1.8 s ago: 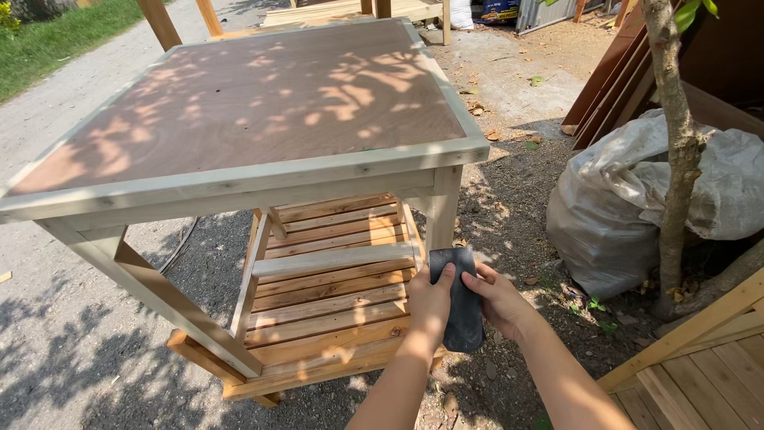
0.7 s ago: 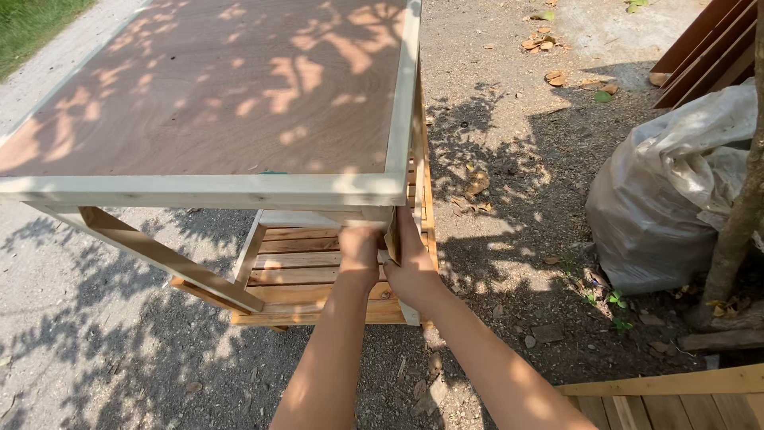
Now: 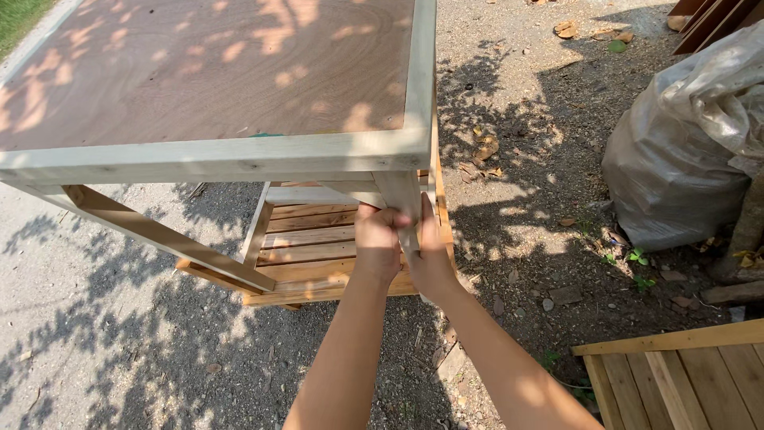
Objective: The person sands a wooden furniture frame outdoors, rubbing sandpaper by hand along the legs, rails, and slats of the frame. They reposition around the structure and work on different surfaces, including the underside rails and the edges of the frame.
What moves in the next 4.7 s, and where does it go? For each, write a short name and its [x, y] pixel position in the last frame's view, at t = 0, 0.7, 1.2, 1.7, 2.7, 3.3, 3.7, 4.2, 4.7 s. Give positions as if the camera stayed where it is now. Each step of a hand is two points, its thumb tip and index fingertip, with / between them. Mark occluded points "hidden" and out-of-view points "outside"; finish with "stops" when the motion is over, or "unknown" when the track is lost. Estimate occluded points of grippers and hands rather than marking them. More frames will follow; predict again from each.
sandpaper sheet, dark grit with tan backing: [420, 227] [452, 201] [452, 187] [439, 207] [441, 229] [439, 225] [440, 213] [442, 209] [443, 222]
left hand: [401, 219]/[395, 193] [421, 233]/[423, 196] [433, 223]/[435, 188] [412, 208]/[417, 191] [416, 193]/[411, 169] [430, 211]/[404, 188] [432, 209]/[408, 189] [437, 209]/[409, 187] [440, 205]/[411, 183]
right hand: [403, 231]/[424, 190] [442, 228]/[442, 173] [450, 215]/[462, 160] [438, 227]/[441, 170] [428, 230]/[443, 194] [430, 236]/[442, 205] [435, 232]/[436, 200] [443, 227]/[432, 195] [431, 228]/[448, 196]

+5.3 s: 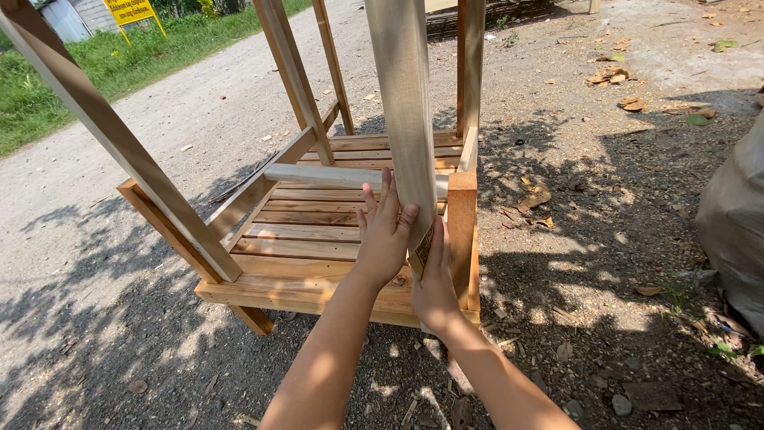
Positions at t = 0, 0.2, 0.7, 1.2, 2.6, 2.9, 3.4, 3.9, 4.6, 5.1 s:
sandpaper sheet, dark grit with tan backing: [425, 247] [423, 192] [432, 248] [435, 212] [434, 3] [447, 8] outside outside outside outside
left hand: [417, 198]/[394, 165] [419, 198]/[398, 164] [423, 200]/[404, 170] [424, 200]/[405, 168] outside outside/[393, 24] outside/[354, 4] [415, 6]/[344, 59] outside outside
right hand: [414, 240]/[440, 184] [410, 226]/[441, 176] [414, 234]/[447, 189] [414, 233]/[444, 185] [405, 34]/outside [426, 1]/outside outside outside outside outside

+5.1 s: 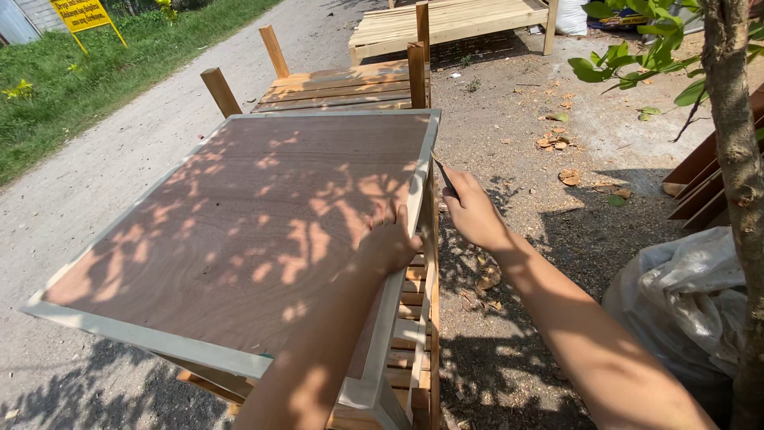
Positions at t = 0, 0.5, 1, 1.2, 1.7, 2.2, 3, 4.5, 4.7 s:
sandpaper sheet, dark grit with tan backing: [445, 182] [437, 160] [441, 123] [426, 147] [433, 126] [432, 124] [431, 126] [437, 129] [422, 126]
left hand: [423, 235]/[402, 226] [392, 205]/[380, 183] [386, 165]/[364, 155] [385, 162]/[363, 152] [391, 164]/[366, 155] [400, 156]/[374, 149] [404, 145]/[383, 136] [395, 142]/[388, 139] [396, 146]/[384, 139]
right hand: [449, 193]/[442, 162] [429, 175]/[407, 154] [431, 138]/[407, 124] [417, 160]/[391, 147] [427, 139]/[405, 130] [424, 131]/[402, 124] [433, 136]/[402, 130] [434, 136]/[402, 127] [423, 143]/[397, 131]

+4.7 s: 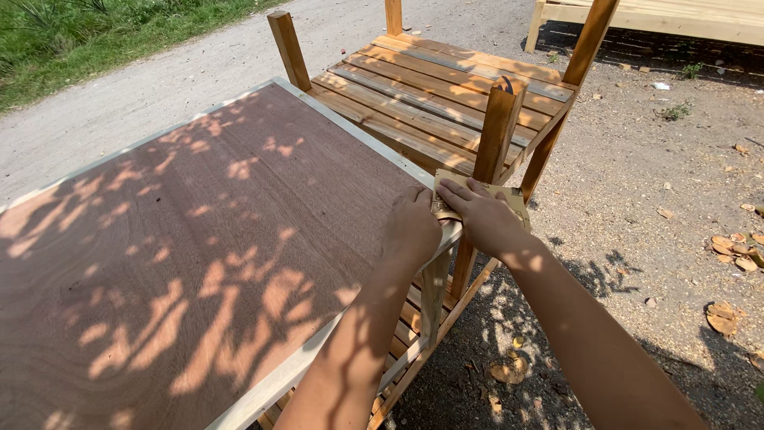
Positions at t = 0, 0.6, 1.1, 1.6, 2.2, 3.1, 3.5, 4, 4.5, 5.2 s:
sandpaper sheet, dark grit with tan backing: [481, 207] [474, 220] [451, 226] [443, 226] [423, 241] [389, 208] [381, 224] [331, 242] [329, 243] [248, 305]
left hand: [431, 215]/[426, 194] [419, 225]/[409, 198] [377, 274]/[388, 238] [377, 268]/[374, 246] [367, 271]/[386, 251] [268, 263]/[313, 244] [265, 272]/[305, 253] [269, 289]/[291, 285] [314, 271]/[311, 243] [259, 324]/[261, 304]
right hand: [470, 229]/[443, 196] [464, 230]/[436, 187] [427, 243]/[425, 198] [422, 244]/[458, 215] [385, 241]/[403, 216] [357, 218]/[388, 189] [369, 237]/[375, 214] [326, 253]/[309, 244] [340, 251]/[333, 229] [301, 277]/[268, 273]

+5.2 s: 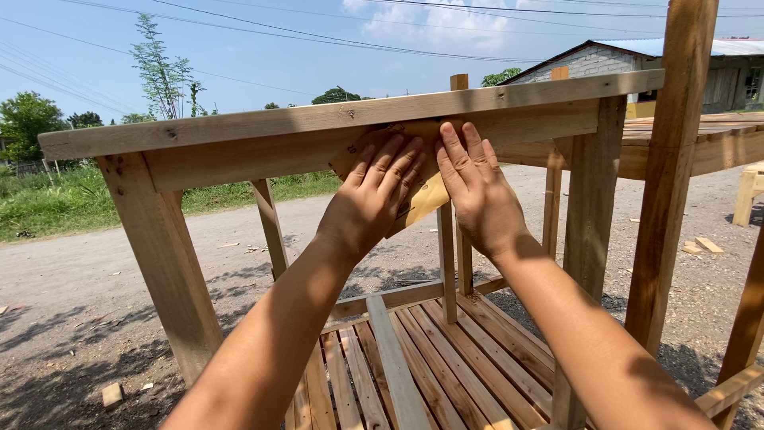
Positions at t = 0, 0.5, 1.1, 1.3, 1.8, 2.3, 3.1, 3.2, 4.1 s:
sandpaper sheet, dark grit with tan backing: [403, 171] [269, 193] [434, 172] [349, 184] [296, 192] [387, 179] [373, 179] [425, 171] [272, 189]
left hand: [405, 194]/[421, 151] [263, 216]/[284, 178] [416, 187]/[439, 159] [332, 204]/[353, 171] [285, 216]/[304, 179] [367, 195]/[375, 177] [364, 197]/[377, 169] [411, 185]/[424, 162] [272, 209]/[281, 166]
right hand: [459, 176]/[432, 149] [311, 205]/[280, 171] [463, 190]/[452, 153] [370, 203]/[369, 169] [339, 203]/[319, 169] [403, 199]/[401, 164] [412, 191]/[399, 160] [453, 183]/[443, 148] [311, 194]/[291, 162]

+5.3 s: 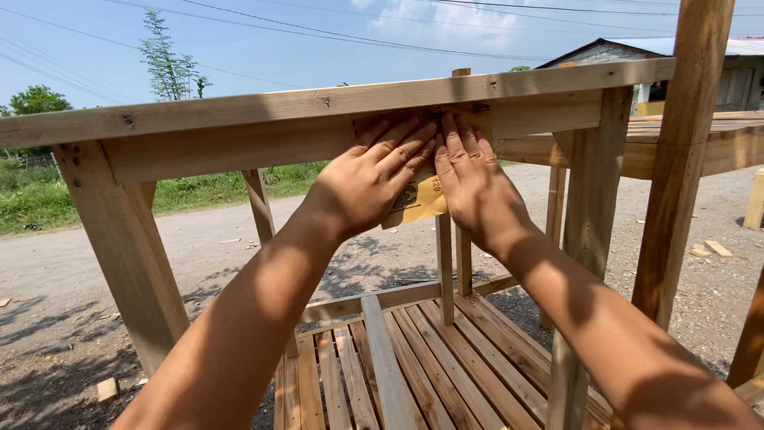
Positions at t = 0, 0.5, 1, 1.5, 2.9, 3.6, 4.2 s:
sandpaper sheet, dark grit with tan backing: [424, 162] [528, 151] [424, 162] [571, 142] [662, 154] [520, 99] [458, 104]
left hand: [405, 182]/[427, 143] [514, 166]/[544, 128] [410, 175]/[430, 141] [588, 149]/[610, 118] [450, 179]/[481, 132] [344, 159]/[351, 102] [343, 159]/[339, 95]
right hand: [455, 179]/[440, 143] [549, 164]/[544, 117] [455, 163]/[448, 134] [596, 167]/[592, 122] [630, 193]/[657, 168] [510, 121]/[522, 42] [460, 146]/[430, 65]

